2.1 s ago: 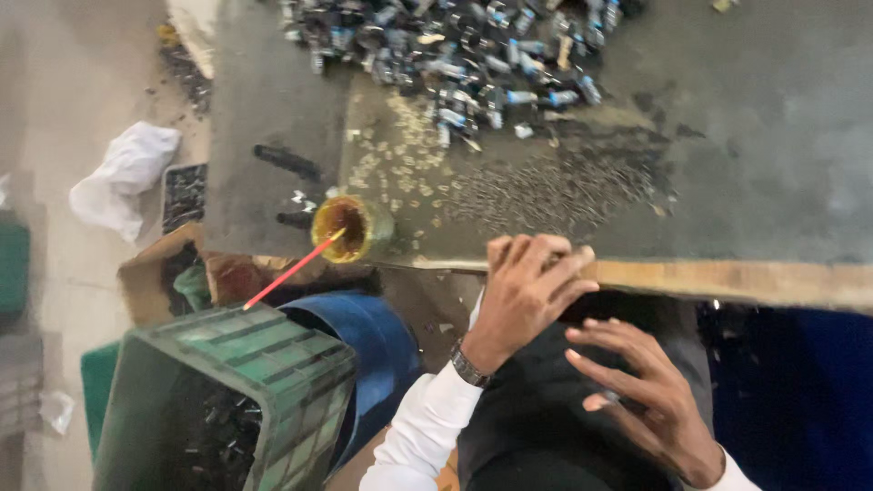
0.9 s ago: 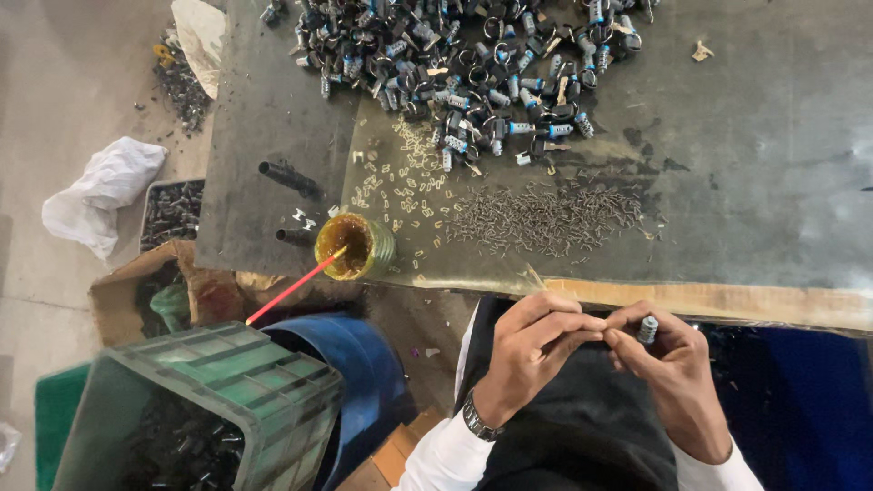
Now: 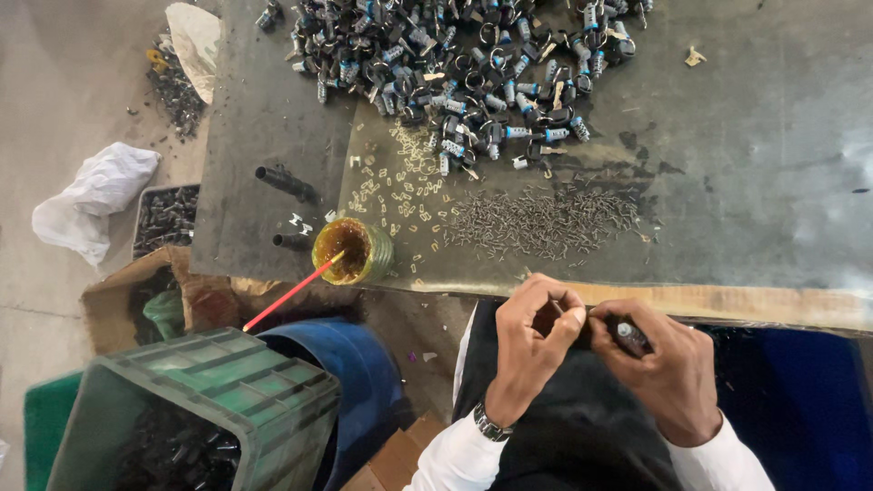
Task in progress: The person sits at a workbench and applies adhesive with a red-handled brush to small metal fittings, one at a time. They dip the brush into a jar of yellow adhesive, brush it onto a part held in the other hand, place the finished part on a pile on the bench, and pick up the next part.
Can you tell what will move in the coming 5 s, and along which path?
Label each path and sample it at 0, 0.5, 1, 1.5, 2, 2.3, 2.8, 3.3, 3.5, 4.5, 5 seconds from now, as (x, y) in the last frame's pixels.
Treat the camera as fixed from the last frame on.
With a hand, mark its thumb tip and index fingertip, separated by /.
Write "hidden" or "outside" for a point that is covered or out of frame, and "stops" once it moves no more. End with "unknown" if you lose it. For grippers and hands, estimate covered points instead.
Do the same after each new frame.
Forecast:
red-handled brush: (293, 292) (293, 292) (293, 292) (293, 292) (293, 292) (293, 292) (293, 292) (293, 292) (293, 292) (483, 328) (532, 334)
lock cylinder with black key: (629, 336) (636, 328) (612, 396) (606, 396) (625, 393) (631, 389) (639, 383) (646, 367) (636, 361) (627, 327) (641, 328)
left hand: (579, 309)/(573, 304) (537, 327)/(537, 325) (568, 391)/(566, 384) (595, 400)/(588, 393) (616, 397)/(609, 364) (632, 401)/(627, 369) (645, 387)/(646, 378) (532, 341)/(525, 325) (392, 335)/(361, 325) (441, 343)/(459, 333) (496, 339)/(509, 332)
right hand: (597, 322)/(606, 308) (605, 322)/(620, 308) (619, 409)/(615, 380) (614, 411)/(615, 401) (631, 406)/(628, 391) (641, 399)/(634, 387) (660, 397)/(638, 405) (657, 380)/(641, 369) (650, 372)/(641, 369) (648, 338)/(640, 338) (665, 341)/(657, 336)

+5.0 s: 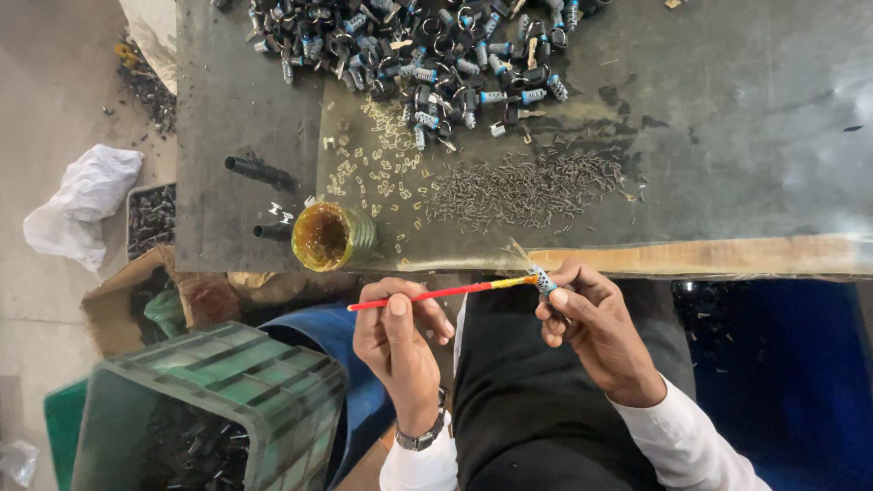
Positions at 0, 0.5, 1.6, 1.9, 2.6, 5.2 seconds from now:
red-handled brush: (443, 293) (440, 295) (279, 286) stops
lock cylinder with black key: (555, 86) (555, 86) (555, 86) (555, 86) (627, 113) hidden
left hand: (395, 296)/(412, 291) (390, 301)/(408, 293) (616, 265)/(606, 224) (587, 270)/(598, 255) (540, 286)/(541, 279) (579, 338)/(579, 337)
right hand: (560, 292)/(557, 288) (563, 295)/(562, 290) (681, 300)/(684, 265) (583, 95)/(596, 68) (624, 130)/(627, 105) unknown

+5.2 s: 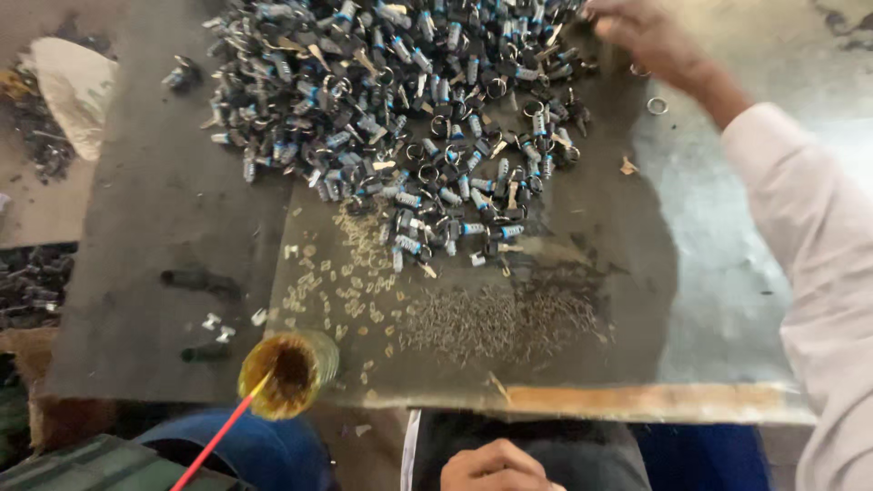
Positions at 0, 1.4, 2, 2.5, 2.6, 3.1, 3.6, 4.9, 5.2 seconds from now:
red-handled brush: (222, 431) (222, 431) (222, 431) (222, 431) (222, 431) (222, 431) (222, 431) (225, 434) (199, 458)
lock cylinder with black key: hidden hidden (723, 212) (550, 441) (549, 442) (553, 462) (551, 450) (517, 436) (503, 438)
left hand: outside (557, 484)/(561, 476) (530, 472)/(534, 464) (540, 457)/(539, 445) (538, 456)/(539, 444) (547, 461)/(543, 449) (546, 473)/(528, 417) (219, 432)/(222, 423) (183, 460)/(193, 441)

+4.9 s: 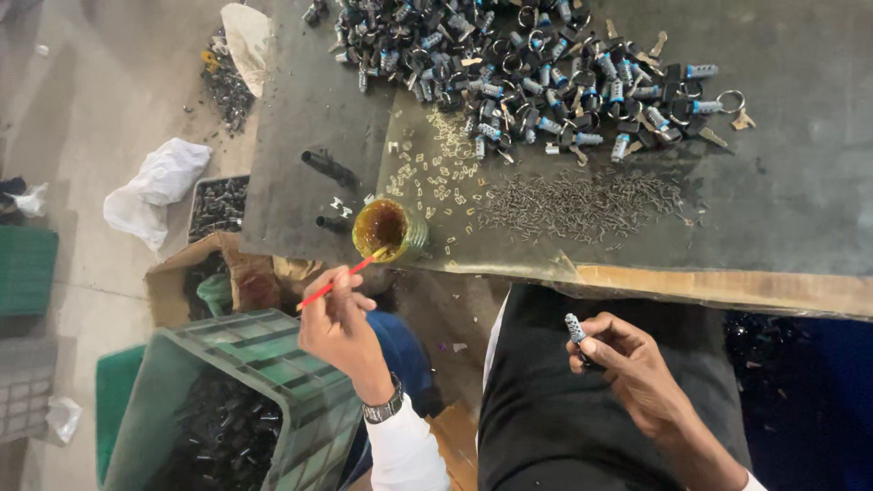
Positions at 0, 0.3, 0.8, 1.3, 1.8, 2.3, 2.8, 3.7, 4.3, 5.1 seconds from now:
red-handled brush: (342, 278) (328, 291) (349, 287) (476, 304) (503, 306) (469, 308) (332, 260) stops
lock cylinder with black key: hidden hidden hidden hidden hidden hidden hidden hidden (540, 114) (598, 348)
left hand: (339, 276)/(341, 272) (318, 289)/(324, 281) (314, 303)/(337, 288) (437, 303)/(454, 300) (470, 302)/(484, 305) (433, 305)/(447, 305) (330, 282)/(291, 272) (589, 137)/(592, 116) (548, 124)/(541, 113) (602, 359)/(595, 336)
right hand: (586, 343)/(582, 336) (572, 341)/(567, 336) (575, 345)/(570, 341) (592, 345)/(592, 337) (594, 345)/(594, 336) (598, 349)/(598, 339) (776, 345)/(784, 340) (793, 346)/(814, 333) (728, 352)/(737, 327) (613, 356)/(608, 352)

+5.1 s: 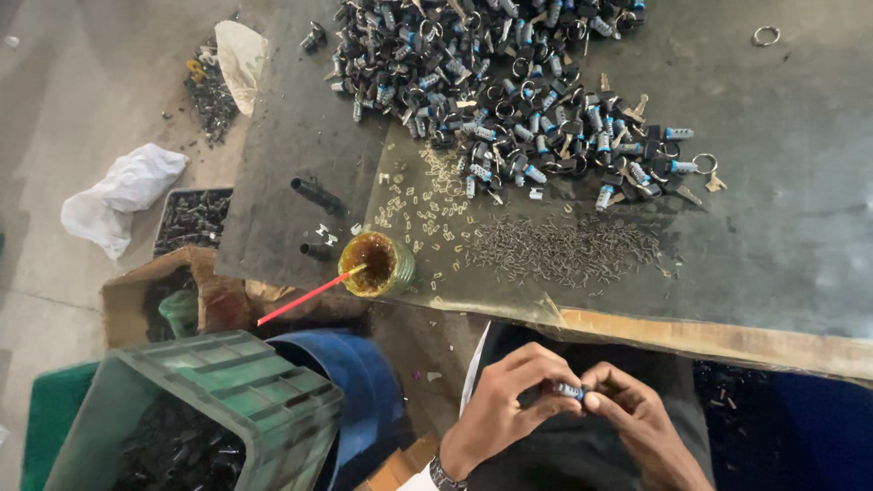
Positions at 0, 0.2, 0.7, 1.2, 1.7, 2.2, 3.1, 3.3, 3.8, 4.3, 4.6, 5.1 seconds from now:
lock cylinder with black key: (572, 391) (569, 392) (586, 398) (592, 398) (588, 393) (602, 390) (631, 408) (632, 403) (622, 383) (628, 379) (630, 372) (607, 386)
left hand: (576, 405)/(570, 382) (568, 403)/(570, 383) (581, 404)/(586, 387) (589, 410)/(589, 389) (590, 405)/(593, 386) (582, 371)/(585, 352) (624, 352)/(616, 307) (623, 353)/(616, 310) (613, 343)/(622, 315) (594, 355)/(599, 344) (576, 367)/(574, 357) (592, 385)/(590, 373)
right hand: (585, 398)/(581, 394) (589, 404)/(588, 391) (603, 409)/(602, 396) (611, 410)/(615, 396) (603, 404)/(603, 390) (609, 404)/(598, 391) (645, 412)/(617, 407) (646, 407)/(617, 399) (630, 398)/(611, 373) (630, 394)/(629, 384) (623, 380)/(619, 371) (614, 402)/(607, 390)

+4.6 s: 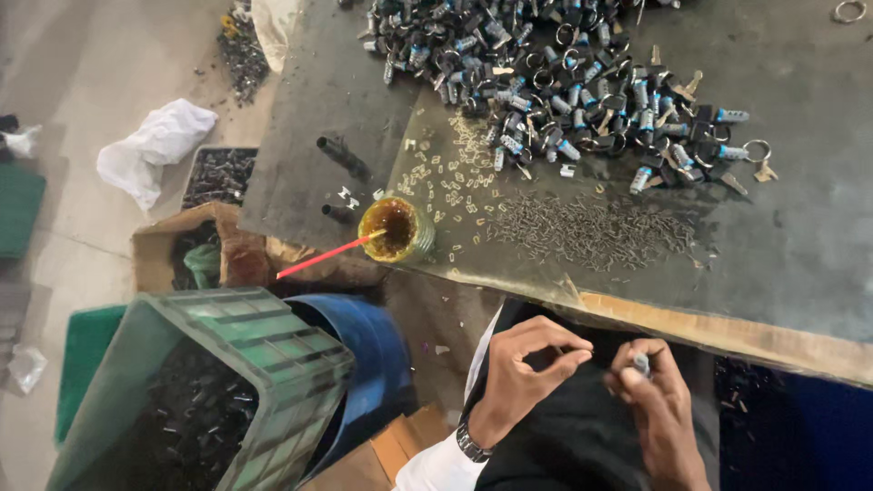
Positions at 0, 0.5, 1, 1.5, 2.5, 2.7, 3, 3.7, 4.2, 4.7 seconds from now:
red-handled brush: (331, 254) (331, 254) (331, 254) (331, 254) (330, 271) (337, 281) (468, 305) (522, 324) (429, 311) (325, 262)
lock cylinder with black key: (640, 364) (614, 375) (614, 377) (604, 376) (582, 360) (587, 359) (592, 359) (603, 368) (617, 371) (761, 402)
left hand: (584, 353)/(584, 342) (599, 372)/(599, 360) (605, 373)/(604, 361) (536, 340)/(527, 321) (312, 265)/(324, 266) (309, 280)/(327, 276) (426, 291)/(441, 296) (486, 305)/(497, 313) (385, 309)/(403, 312) (349, 336)/(354, 318)
right hand: (631, 371)/(629, 362) (620, 392)/(614, 379) (611, 394)/(619, 386) (613, 388)/(610, 384) (590, 372)/(588, 368) (595, 370)/(591, 368) (604, 372)/(603, 372) (614, 372)/(610, 373) (632, 386)/(627, 382) (770, 413)/(758, 403)

